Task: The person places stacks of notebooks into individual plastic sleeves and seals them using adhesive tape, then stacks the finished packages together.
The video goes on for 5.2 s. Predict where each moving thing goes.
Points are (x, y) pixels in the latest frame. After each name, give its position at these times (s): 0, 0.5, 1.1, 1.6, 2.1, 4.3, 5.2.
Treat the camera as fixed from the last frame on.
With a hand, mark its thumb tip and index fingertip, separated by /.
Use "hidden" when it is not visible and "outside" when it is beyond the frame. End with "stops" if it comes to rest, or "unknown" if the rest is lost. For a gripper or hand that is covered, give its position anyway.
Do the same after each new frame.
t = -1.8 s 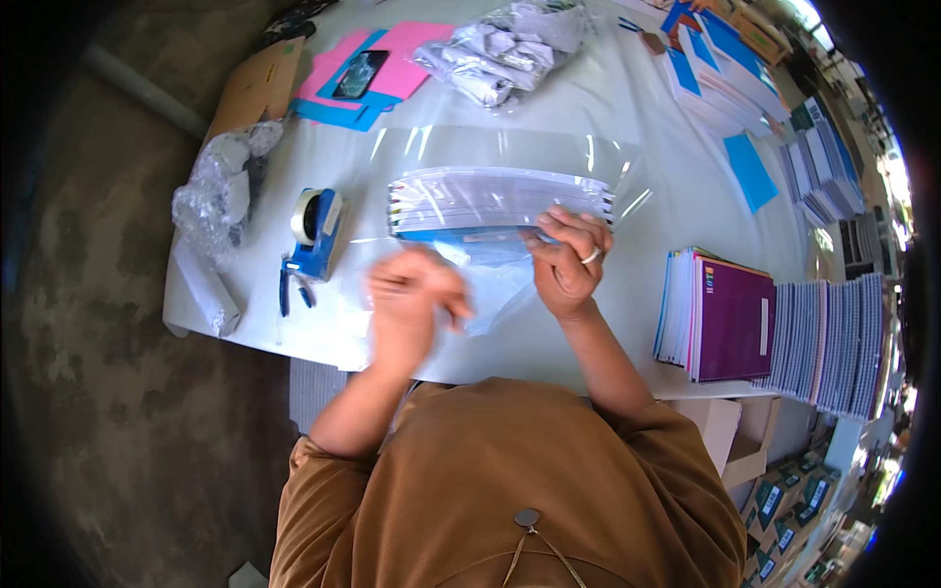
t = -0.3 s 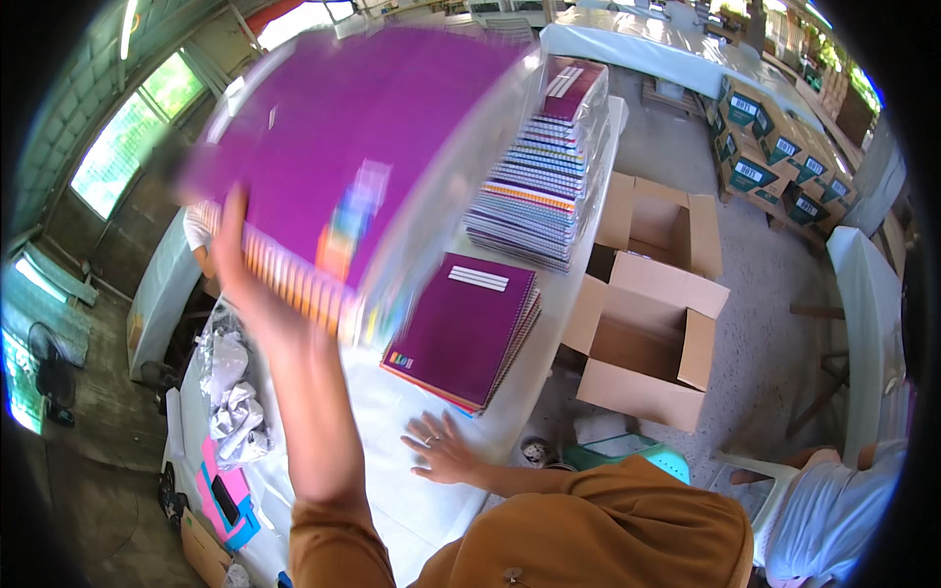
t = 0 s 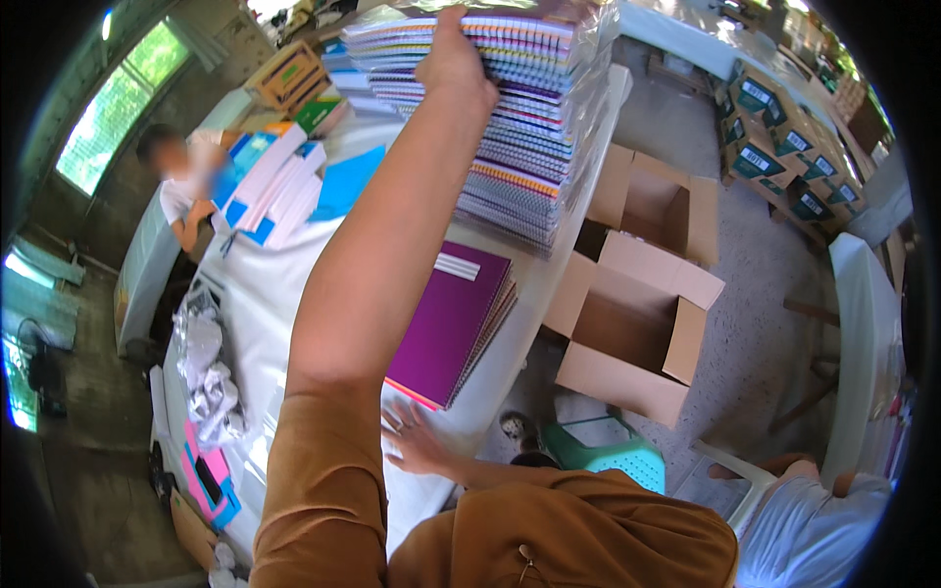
plastic-wrapped notebook bundle with purple cover: (478, 56) (513, 37) stops
notebook stack with blue and purple covers: (450, 319) (450, 319) (450, 319) (450, 319) (449, 315) (287, 512) (374, 493)
clear plastic wrapping sheet: hidden (331, 424) (368, 463) (366, 448) stops
left hand: outside (302, 423)/(264, 414) (383, 531)/(346, 525) (356, 525)/(332, 521) (392, 326)/(381, 316) (306, 549)/(265, 528) (376, 526)/(366, 515)
right hand: (392, 449)/(380, 416) (397, 443)/(389, 410) (446, 446)/(434, 411) (450, 444)/(432, 420) (502, 330)/(497, 334) (291, 495)/(271, 420) (383, 468)/(366, 447)

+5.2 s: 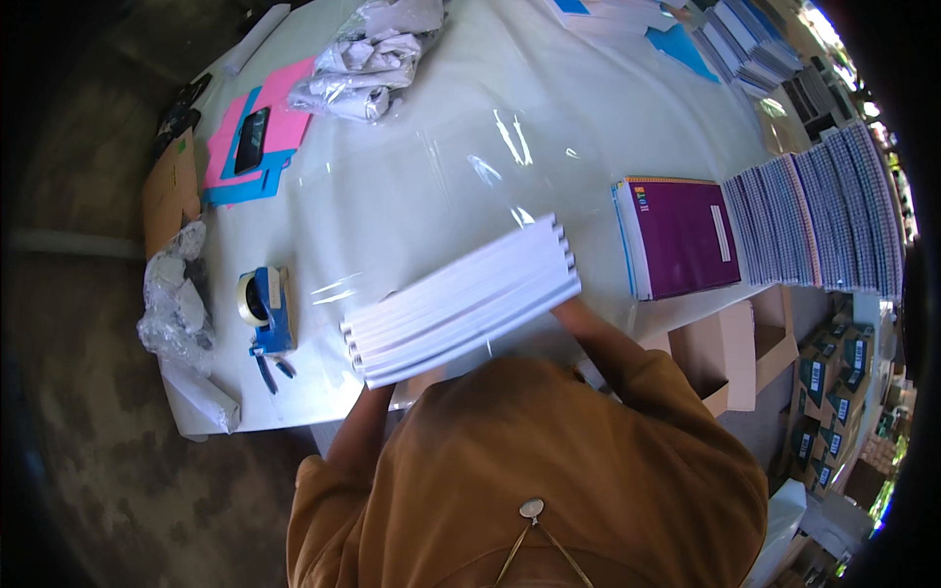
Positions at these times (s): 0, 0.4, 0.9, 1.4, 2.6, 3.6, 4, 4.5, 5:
notebook stack with blue and purple covers: (462, 301) (456, 259) (460, 261) stops
clear plastic wrapping sheet: (453, 247) (453, 247) (453, 247) (460, 258) (468, 273) (480, 257) stops
left hand: (429, 336)/(418, 314) (427, 308)/(422, 305) (402, 276)/(378, 250) (354, 311)/(324, 304) (361, 319)/(356, 333) (401, 185)/(394, 183) (439, 260)/(420, 227) (448, 261)/(429, 220) (513, 439)/(535, 385)
right hand: (503, 289)/(504, 255) (498, 291)/(511, 283) (518, 245)/(522, 218) (567, 267)/(574, 255) (609, 231)/(613, 238) (447, 297)/(461, 301) (455, 295)/(466, 300) (451, 295)/(463, 302) (447, 298)/(460, 307)

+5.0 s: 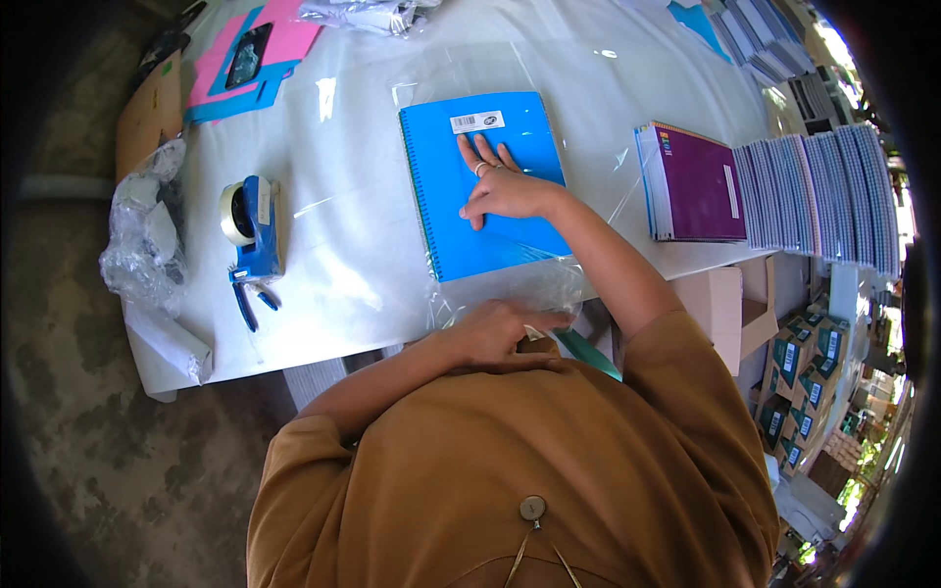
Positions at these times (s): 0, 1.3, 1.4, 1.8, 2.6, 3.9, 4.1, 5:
notebook stack with blue and purple covers: (484, 185) (493, 182) (495, 182) (476, 184) (488, 144) (507, 135) (512, 131) (499, 137)
clear plastic wrapping sheet: (496, 184) (494, 179) (497, 179) (484, 182) (497, 131) (525, 111) (530, 110) (523, 128)
left hand: (537, 376)/(558, 316) (264, 195)/(271, 203) (321, 177)/(327, 189) (388, 187)/(346, 176) (385, 216)/(342, 155) (483, 134)/(384, 75) (460, 140)/(359, 78) (496, 159)/(518, 143)
right hand: (469, 214)/(480, 227) (488, 216)/(465, 146) (487, 216)/(464, 144) (527, 190)/(536, 127) (557, 189)/(571, 109) (532, 149)/(590, 87) (502, 191)/(514, 115) (504, 168)/(497, 148)

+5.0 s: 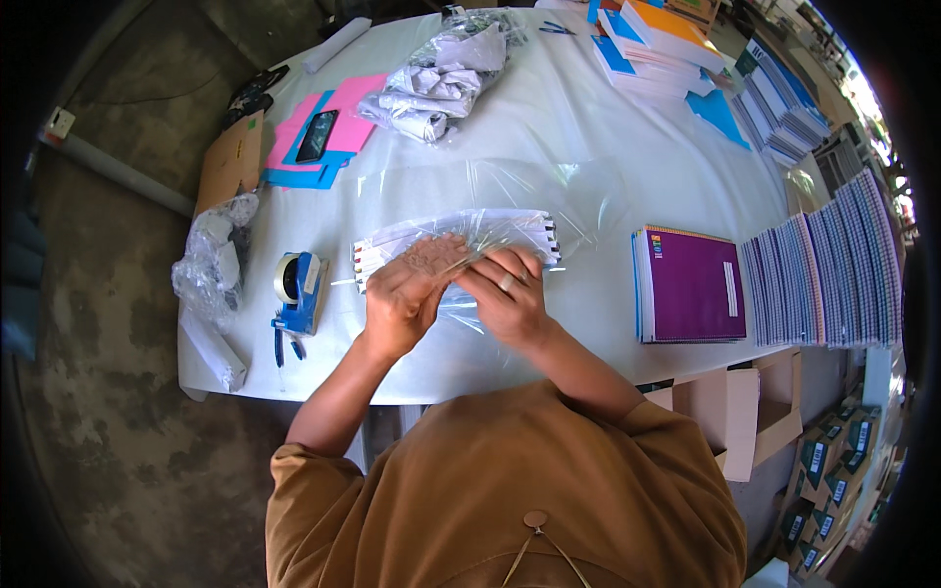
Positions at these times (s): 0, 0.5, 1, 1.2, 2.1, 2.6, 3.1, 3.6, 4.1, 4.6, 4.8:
notebook stack with blue and purple covers: (457, 251) (459, 256) (471, 258) (473, 257) (461, 262) (403, 240) (446, 265) (447, 251) (442, 247) (440, 244) (431, 247)
clear plastic wrapping sheet: (470, 245) (462, 256) (470, 258) (473, 258) (470, 257) (404, 243) (443, 265) (442, 252) (431, 247) stops
left hand: (449, 269)/(462, 258) (320, 294)/(307, 284) (283, 313)/(294, 318) (281, 351)/(288, 353) (505, 313)/(517, 336) (357, 303)/(351, 257) (335, 203)/(317, 216) (233, 257)/(229, 221) (400, 282)/(390, 258) (441, 281)/(406, 214) (366, 172)/(325, 147)
right hand: (469, 274)/(451, 261) (479, 280)/(479, 282) (499, 278)/(500, 287) (499, 274)/(501, 286) (424, 275)/(390, 203) (544, 261)/(539, 172) (550, 67)/(534, 86) (438, 373)/(412, 331) (413, 216)/(405, 168) (445, 278)/(435, 241) (447, 274)/(425, 242)

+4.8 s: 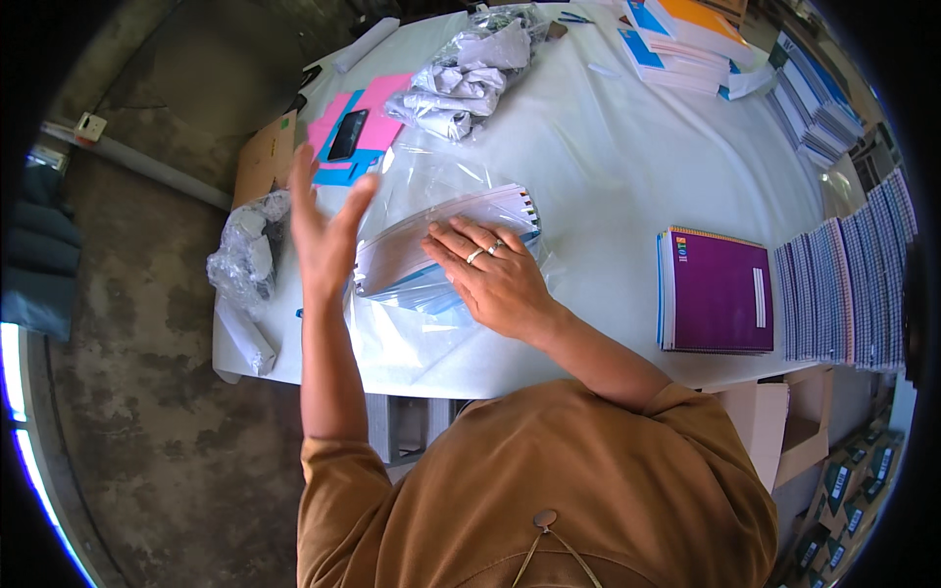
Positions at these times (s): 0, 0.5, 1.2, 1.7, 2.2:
notebook stack with blue and purple covers: (445, 245) (443, 241) (474, 242) (466, 241) (461, 246)
clear plastic wrapping sheet: (441, 245) (451, 243) (469, 248) (461, 246) (459, 251)
left hand: (369, 177)/(336, 152) (428, 243)/(431, 230) (299, 321)/(316, 320) (315, 320)/(328, 318) (377, 287)/(403, 320)
right hand: (453, 273)/(431, 242) (457, 260)/(458, 247) (480, 251)/(477, 255) (483, 247)/(479, 254) (472, 251)/(478, 260)

